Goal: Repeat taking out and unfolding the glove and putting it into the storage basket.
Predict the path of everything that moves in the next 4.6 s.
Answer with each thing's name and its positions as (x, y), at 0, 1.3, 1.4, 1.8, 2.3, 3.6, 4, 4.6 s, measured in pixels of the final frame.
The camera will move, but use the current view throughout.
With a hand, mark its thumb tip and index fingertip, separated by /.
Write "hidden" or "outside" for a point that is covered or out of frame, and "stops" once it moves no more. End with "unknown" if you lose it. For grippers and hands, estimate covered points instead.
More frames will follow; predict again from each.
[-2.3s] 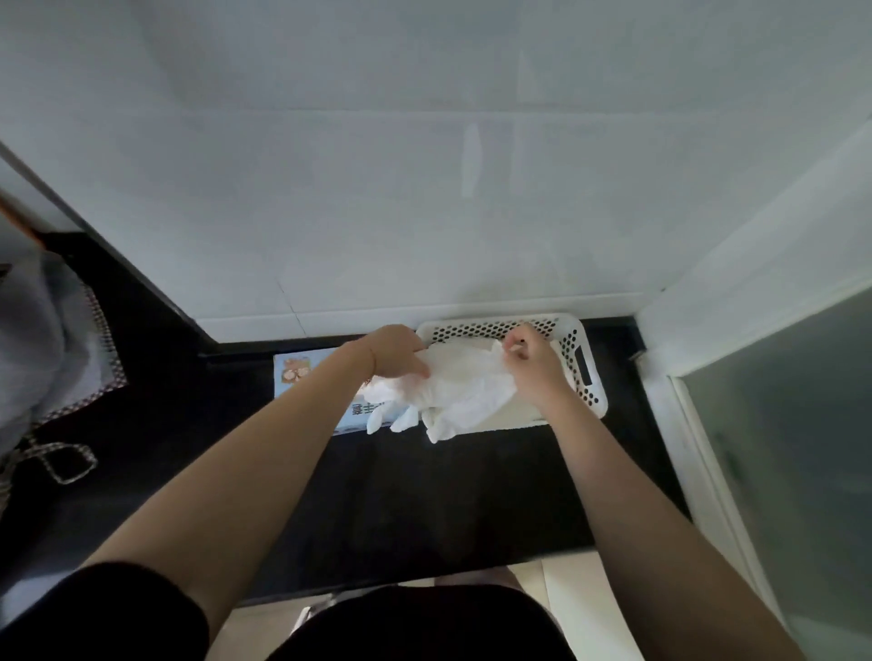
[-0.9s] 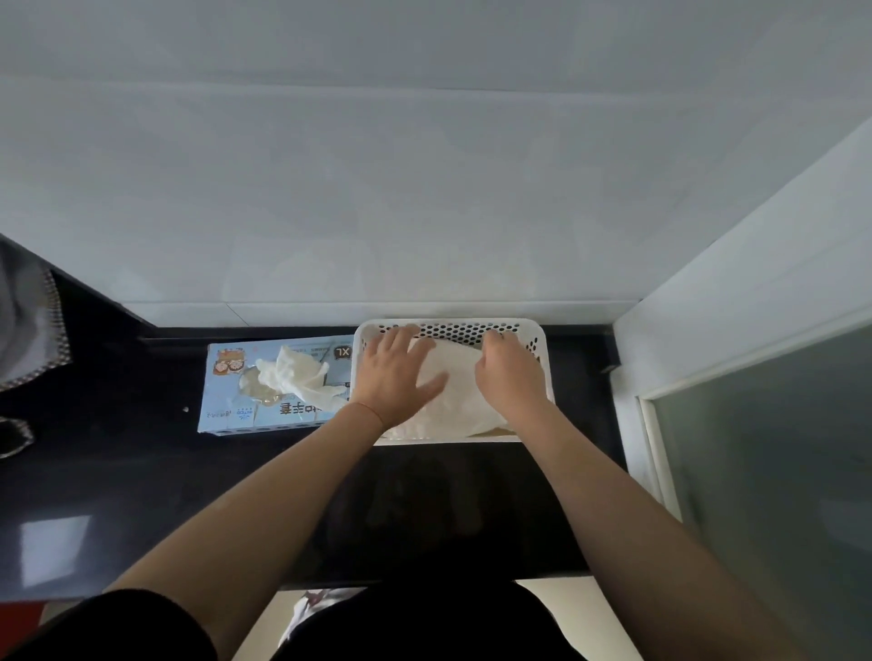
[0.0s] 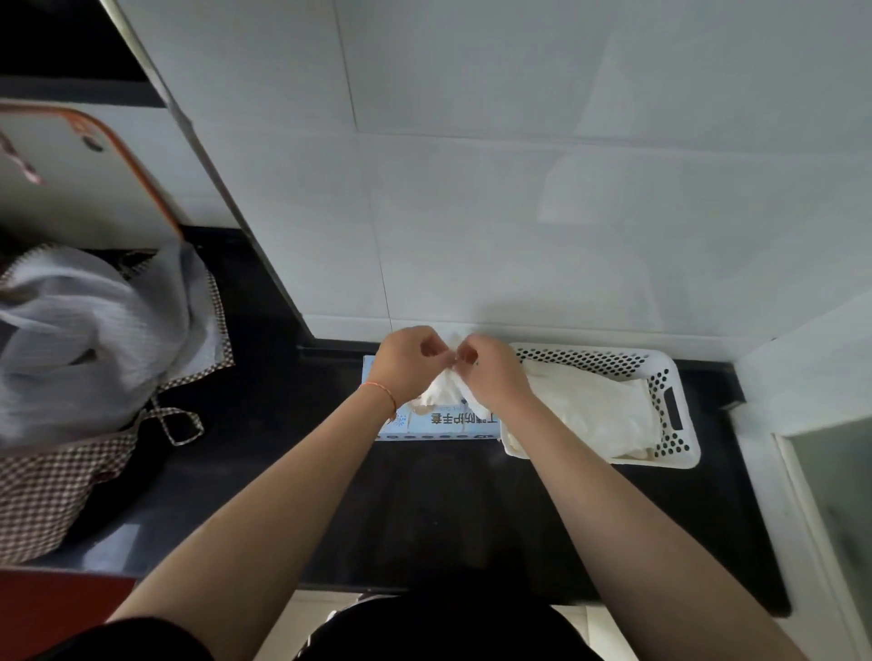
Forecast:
white disposable glove: (447, 387) (429, 351) (426, 344) (417, 332) (417, 349) (464, 365) (507, 380) (568, 413)
left hand: (450, 353)/(444, 358) (409, 311)/(405, 311) (400, 302)/(402, 303) (361, 291)/(369, 308) (368, 296)/(391, 303) (483, 350)/(454, 357) (485, 375)/(476, 391) (552, 360)/(552, 362)
right hand: (455, 358)/(458, 359) (445, 309)/(455, 313) (449, 304)/(455, 310) (467, 328)/(472, 330) (419, 292)/(436, 327) (500, 294)/(503, 299) (558, 340)/(560, 336) (623, 398)/(609, 389)

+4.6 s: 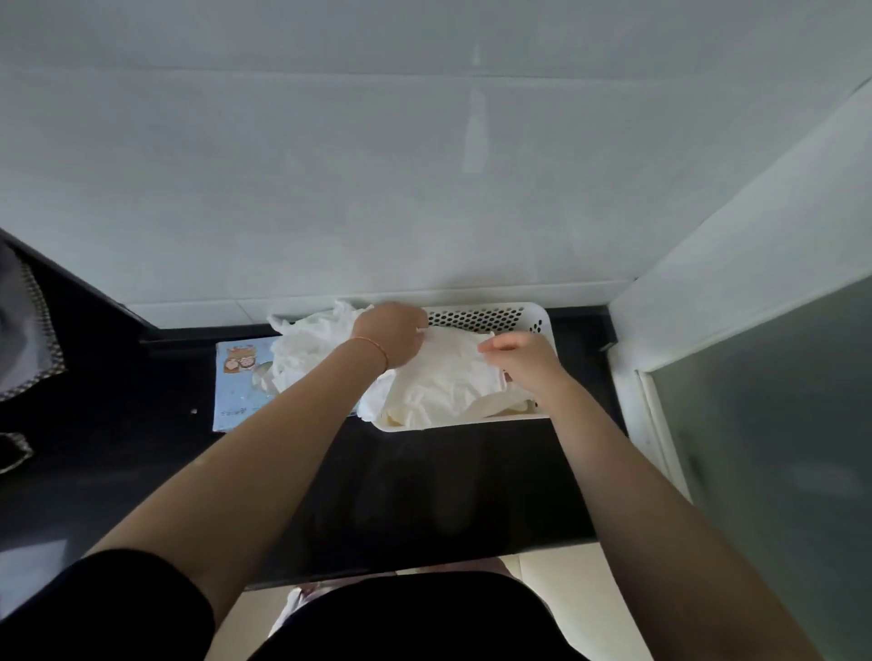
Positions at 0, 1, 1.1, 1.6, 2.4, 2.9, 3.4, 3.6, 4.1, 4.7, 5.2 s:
white disposable glove: (439, 377) (474, 373) (451, 379) (451, 379) (451, 379) (451, 379) (451, 379) (451, 379) (451, 379) (451, 379) hidden
white disposable glove: (311, 343) (311, 343) (311, 343) (300, 345) (254, 336) (271, 321) (240, 327) (248, 333) (236, 337) (336, 373) (446, 367)
left hand: (418, 325)/(422, 326) (473, 387)/(455, 337) (460, 343)/(444, 331) (263, 333)/(268, 344) (217, 279)/(218, 307) (235, 316)/(231, 317) (186, 314)/(182, 329) (229, 327)/(241, 287) (250, 333)/(233, 326) (335, 348)/(319, 365) (418, 326)/(422, 313)
right hand: (491, 355)/(479, 347) (518, 356)/(509, 344) (499, 341)/(493, 326) (385, 325)/(386, 336) (232, 289)/(245, 271) (281, 268)/(294, 294) (278, 309)/(285, 279) (244, 322)/(246, 275) (249, 269)/(249, 269) (397, 324)/(400, 323) (503, 350)/(487, 350)

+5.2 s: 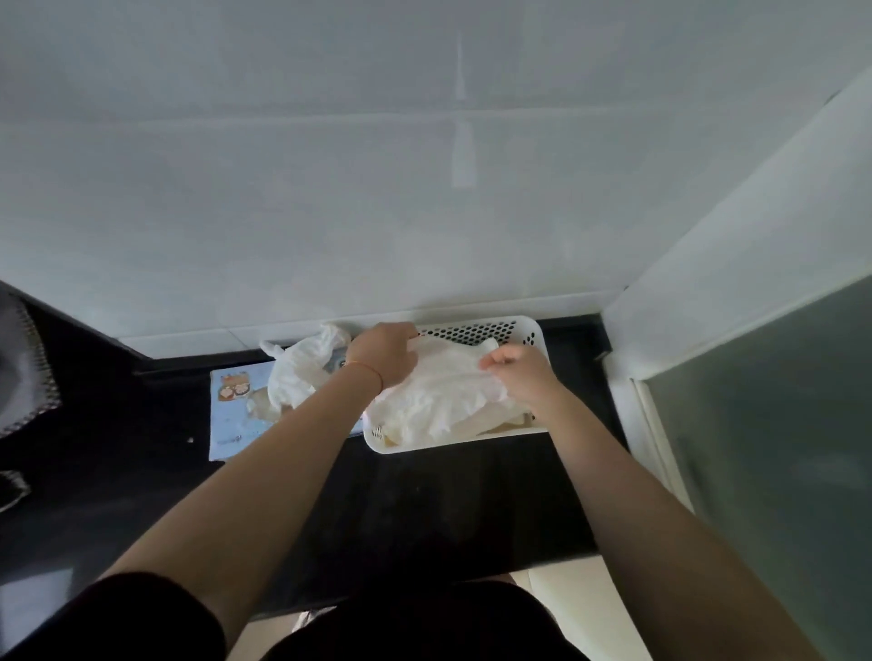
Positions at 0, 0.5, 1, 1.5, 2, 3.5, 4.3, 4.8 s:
white disposable glove: (439, 387) (473, 388) (465, 388) (454, 397) stops
white disposable glove: (300, 365) (300, 365) (300, 365) (300, 365) (302, 371) (239, 382) (233, 384) (258, 400)
left hand: (410, 346)/(413, 332) (469, 394)/(462, 358) (458, 426)/(443, 359) (453, 375)/(434, 366) (283, 369)/(284, 378) (225, 328)/(223, 331) (245, 331)/(231, 344) (271, 357)/(260, 353)
right hand: (496, 367)/(480, 367) (510, 367)/(500, 366) (503, 378)/(499, 358) (500, 361)/(497, 344) (375, 354)/(380, 346) (268, 365)/(279, 339) (317, 324)/(306, 318) (281, 335)/(289, 334)

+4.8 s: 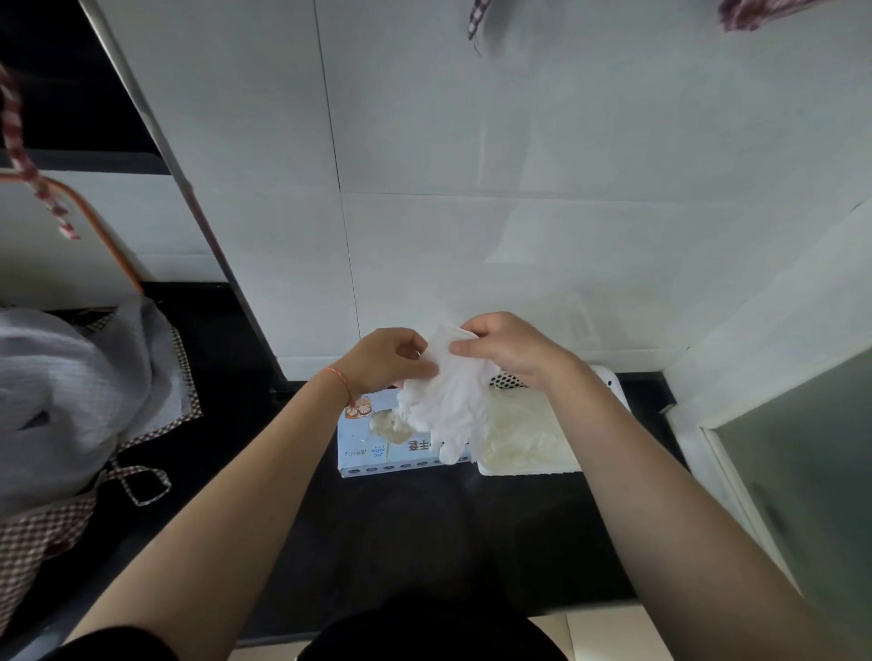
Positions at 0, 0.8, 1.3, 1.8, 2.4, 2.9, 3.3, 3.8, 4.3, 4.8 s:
white disposable glove: (447, 393) (532, 389) (580, 414) (570, 420) (548, 418) stops
white disposable glove: hidden (432, 415) (432, 415) (432, 415) (422, 417) (414, 418) (415, 404) (425, 411) (425, 413) (412, 423)
left hand: (436, 368)/(427, 364) (497, 354)/(492, 360) (556, 421)/(548, 397) (529, 462)/(533, 393) (477, 381)/(470, 390) (403, 461)/(396, 387) (406, 458)/(398, 386) (414, 450)/(406, 392) (419, 435)/(406, 379) (399, 374)/(390, 386)
right hand: (450, 350)/(452, 351) (567, 366)/(570, 369) (601, 400)/(577, 393) (598, 415)/(585, 400) (533, 377)/(528, 379) (441, 413)/(433, 407) (432, 373)/(427, 379) (444, 371)/(436, 380) (442, 354)/(435, 359) (411, 394)/(418, 400)

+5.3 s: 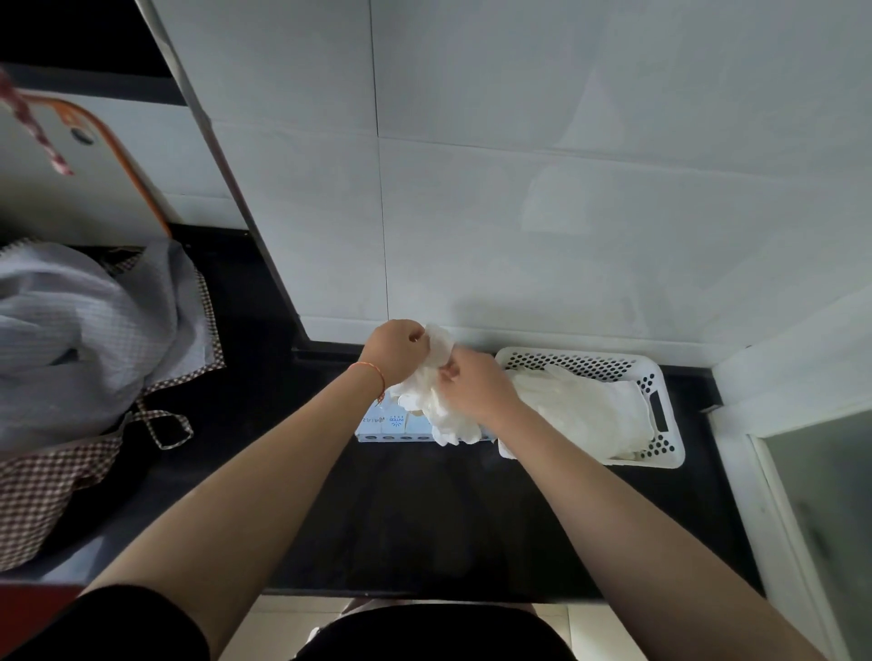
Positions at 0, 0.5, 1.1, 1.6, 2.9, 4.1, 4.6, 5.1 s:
white disposable glove: (433, 388) (439, 376) (434, 369) (514, 387) (550, 409) (611, 416) (571, 419) (571, 419)
white disposable glove: hidden hidden hidden hidden hidden (422, 394) (422, 394) (437, 402)
left hand: (421, 339)/(409, 349) (431, 341)/(423, 324) (419, 291)/(423, 303) (484, 370)/(474, 340) (516, 397)/(514, 403) (576, 452)/(577, 386) (533, 378)/(534, 373) (434, 382)/(427, 376)
right hand: (445, 373)/(443, 368) (452, 309)/(456, 314) (464, 350)/(461, 316) (502, 320)/(529, 340) (597, 366)/(597, 374) (647, 403)/(624, 390) (593, 368)/(585, 367) (449, 382)/(452, 379)

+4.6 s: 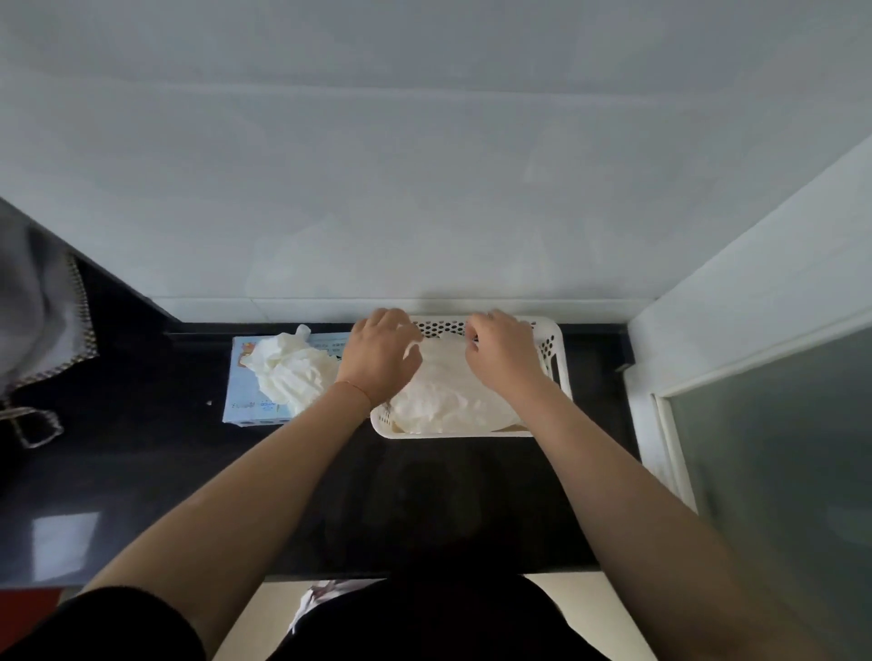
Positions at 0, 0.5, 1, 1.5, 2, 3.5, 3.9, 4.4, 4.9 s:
white disposable glove: (292, 368) (316, 381) (293, 360) (302, 336) (295, 315) (276, 339) (305, 340) (356, 330) (437, 383)
left hand: (413, 350)/(417, 344) (296, 363)/(293, 356) (263, 324)/(263, 333) (252, 341)/(261, 327) (227, 278)/(244, 284) (270, 293)/(270, 283) (281, 317)/(277, 313) (310, 338)/(318, 342) (420, 342)/(415, 347)
right hand: (477, 335)/(471, 335) (315, 361)/(321, 357) (277, 328)/(304, 320) (287, 297)/(287, 302) (293, 268)/(285, 263) (268, 304)/(287, 306) (293, 279)/(286, 284) (382, 284)/(382, 292) (510, 371)/(495, 355)

